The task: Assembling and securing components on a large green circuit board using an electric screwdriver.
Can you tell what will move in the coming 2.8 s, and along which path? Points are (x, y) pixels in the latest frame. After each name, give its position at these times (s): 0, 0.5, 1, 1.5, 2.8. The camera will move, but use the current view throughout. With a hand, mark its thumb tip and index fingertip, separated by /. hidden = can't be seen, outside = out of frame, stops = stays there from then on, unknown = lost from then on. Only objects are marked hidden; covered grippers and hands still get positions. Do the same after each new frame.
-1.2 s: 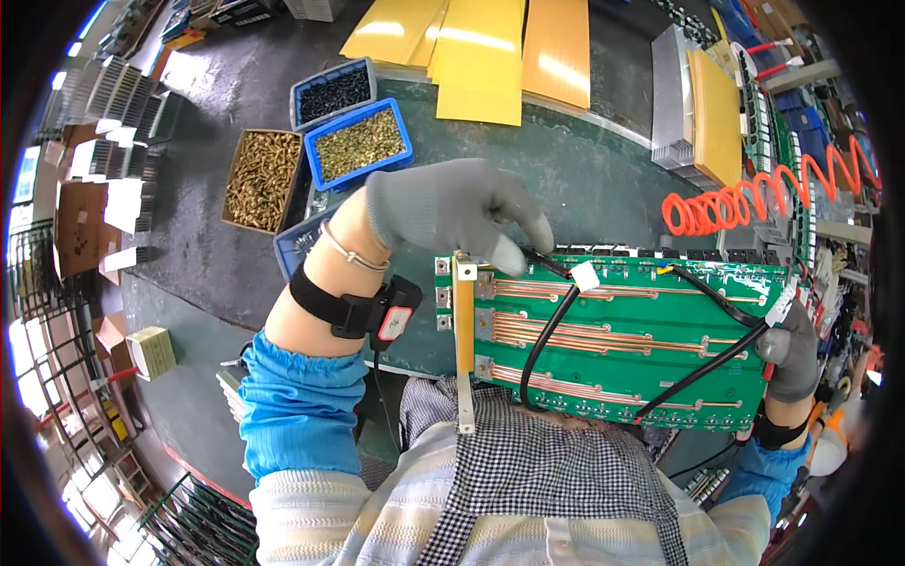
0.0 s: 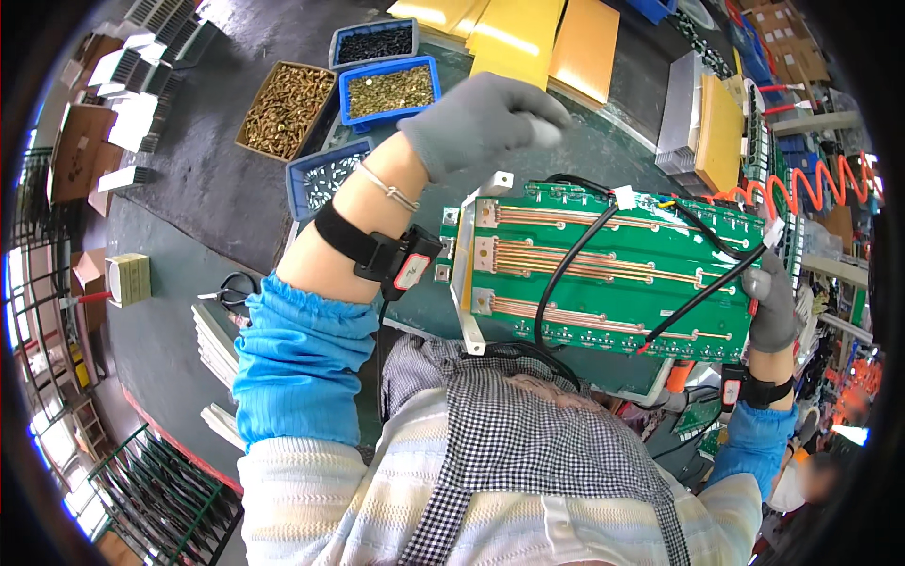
large green circuit board assembly with cables: (601, 276) (601, 267) (558, 258) (564, 263) (566, 265)
left hand: (553, 149)/(559, 139) (396, 237)/(400, 226) (429, 348)/(427, 337) (439, 223)/(437, 230) (445, 229)/(443, 232)
right hand: (755, 280)/(731, 249) (733, 260)/(715, 254) (660, 279)/(666, 299) (661, 277)/(658, 256) (657, 302)/(653, 276)

